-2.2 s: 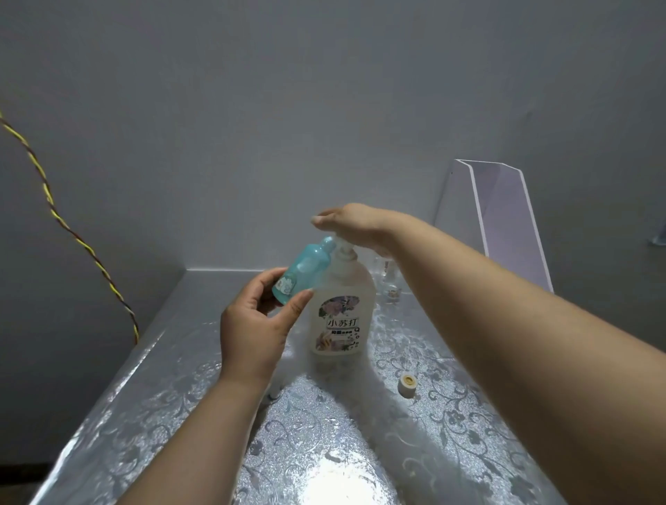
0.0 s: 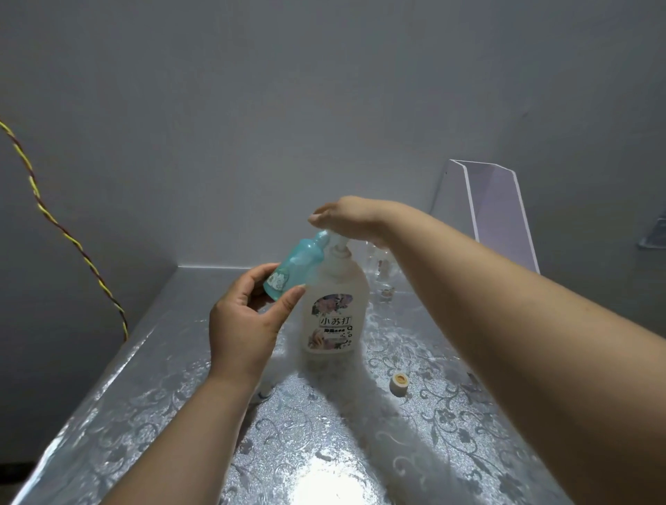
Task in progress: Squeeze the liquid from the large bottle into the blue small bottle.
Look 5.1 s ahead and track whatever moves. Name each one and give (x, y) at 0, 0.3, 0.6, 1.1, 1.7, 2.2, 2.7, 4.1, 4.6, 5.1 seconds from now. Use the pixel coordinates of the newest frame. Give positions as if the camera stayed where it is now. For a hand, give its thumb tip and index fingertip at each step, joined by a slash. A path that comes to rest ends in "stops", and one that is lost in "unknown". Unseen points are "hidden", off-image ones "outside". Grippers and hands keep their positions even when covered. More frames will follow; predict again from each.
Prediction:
right hand: (310, 221)/(318, 227) (327, 232)/(317, 232) (315, 227)/(317, 229) (337, 239)/(313, 227) (336, 232)/(310, 228) (329, 225)/(320, 227) (326, 224)/(320, 227) (328, 228)/(323, 231) (334, 238)/(307, 229) (327, 228)/(308, 228)

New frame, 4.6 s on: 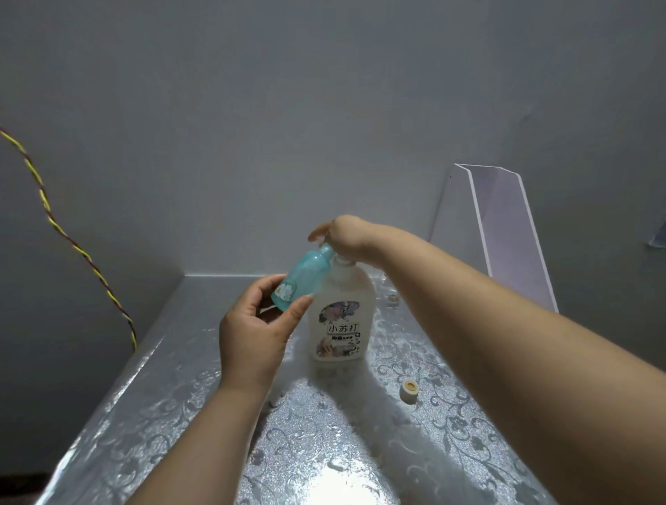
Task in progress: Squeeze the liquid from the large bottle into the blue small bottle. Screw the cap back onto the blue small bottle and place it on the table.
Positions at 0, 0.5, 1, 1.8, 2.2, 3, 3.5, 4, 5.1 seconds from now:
small blue bottle: (302, 278) (305, 277) (306, 277) (310, 277) (304, 286) (332, 335) (337, 340) (336, 346) (344, 344)
small cream bottle cap: (409, 392) (409, 392) (409, 392) (409, 392) (409, 392) (376, 325) (349, 272) (343, 288) hidden
left hand: (311, 299)/(292, 277) (313, 301)/(294, 275) (314, 302)/(296, 277) (316, 303)/(303, 279) (312, 307)/(301, 281) (340, 343)/(328, 308) (346, 348)/(338, 314) (354, 352)/(340, 319) (355, 354)/(341, 323)
right hand: (340, 245)/(313, 236) (334, 235)/(314, 235) (321, 227)/(326, 235) (321, 191)/(319, 216) (364, 207)/(363, 211) (404, 385)/(395, 371) (357, 272)/(345, 257) (344, 285)/(330, 271) (327, 294)/(355, 288)

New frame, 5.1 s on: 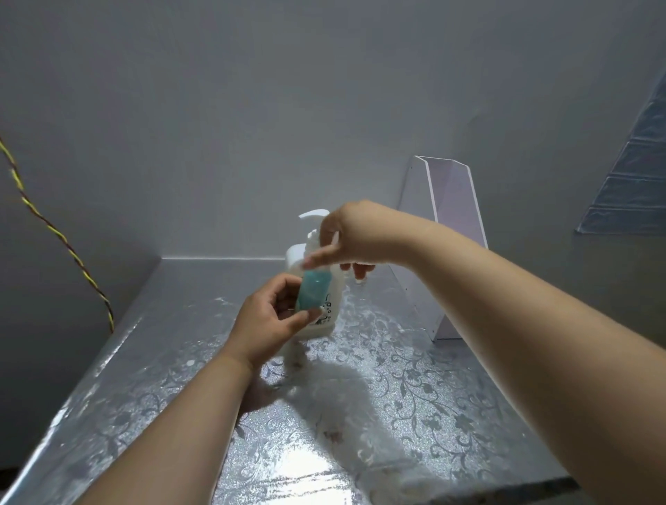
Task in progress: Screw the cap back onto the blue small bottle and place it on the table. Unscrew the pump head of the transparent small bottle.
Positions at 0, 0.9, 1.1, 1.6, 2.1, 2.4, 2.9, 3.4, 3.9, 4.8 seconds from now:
small blue bottle: (314, 288) (338, 292) (389, 283) (407, 287) (393, 294) stops
small transparent bottle: (362, 264) (362, 264) (362, 264) (362, 264) (362, 264) (370, 288) (332, 304) (328, 308) (325, 308) (312, 309)
small white pump head: (365, 231) (365, 231) (365, 231) (365, 231) (365, 231) (376, 244) (353, 253) (357, 260) (351, 268) (364, 278)
left hand: (326, 315)/(313, 290) (343, 313)/(331, 287) (347, 315)/(330, 281) (349, 324)/(342, 296) (341, 314)/(335, 289) (349, 314)/(337, 286) (356, 321)/(337, 298) (353, 320)/(344, 296) (345, 329)/(333, 293) (311, 306)/(320, 316)
right hand: (301, 261)/(326, 259) (331, 259)/(346, 265) (378, 254)/(387, 262) (412, 253)/(399, 247) (379, 240)/(362, 224) (380, 252)/(384, 253) (326, 274)/(355, 274) (327, 284)/(334, 270) (346, 293)/(331, 275) (379, 267)/(356, 265)

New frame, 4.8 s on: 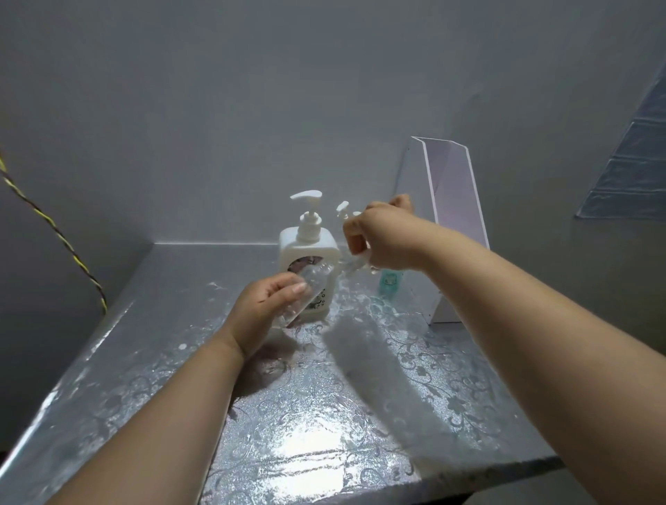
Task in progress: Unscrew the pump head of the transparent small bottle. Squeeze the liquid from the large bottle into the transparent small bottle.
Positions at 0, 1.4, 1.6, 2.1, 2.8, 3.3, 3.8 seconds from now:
small transparent bottle: (305, 293) (270, 246) (269, 246) (271, 237) (270, 236) (270, 233) (270, 230)
small white pump head: (357, 260) (359, 320) stops
left hand: (302, 289)/(313, 299) (282, 252)/(265, 235) (279, 253)/(264, 227) (283, 253)/(262, 218) (280, 255)/(259, 227) (279, 254)/(259, 225) (279, 253)/(256, 219)
right hand: (373, 250)/(350, 248) (326, 182)/(316, 184) (298, 178)/(299, 177) (287, 183)/(288, 192) (299, 201)/(298, 205) (297, 199)/(296, 206) (289, 187)/(296, 200)

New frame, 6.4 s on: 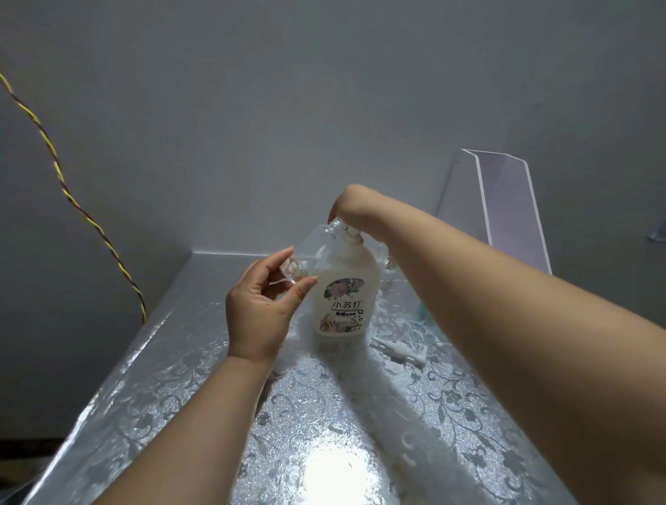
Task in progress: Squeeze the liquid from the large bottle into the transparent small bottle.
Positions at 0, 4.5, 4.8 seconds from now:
right hand: (341, 213)/(337, 212) (339, 209)/(340, 207) (345, 229)/(342, 220)

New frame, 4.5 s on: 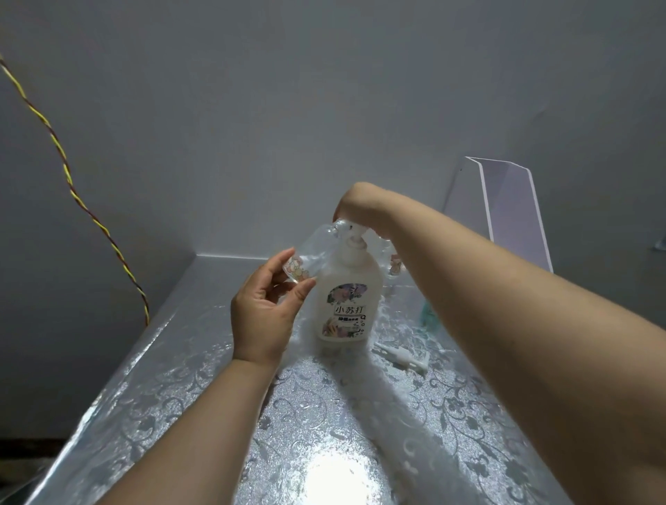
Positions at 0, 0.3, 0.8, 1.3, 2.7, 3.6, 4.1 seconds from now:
right hand: (343, 214)/(345, 212) (349, 234)/(346, 225) (342, 217)/(341, 216) (347, 225)/(340, 222) (358, 231)/(345, 228) unknown

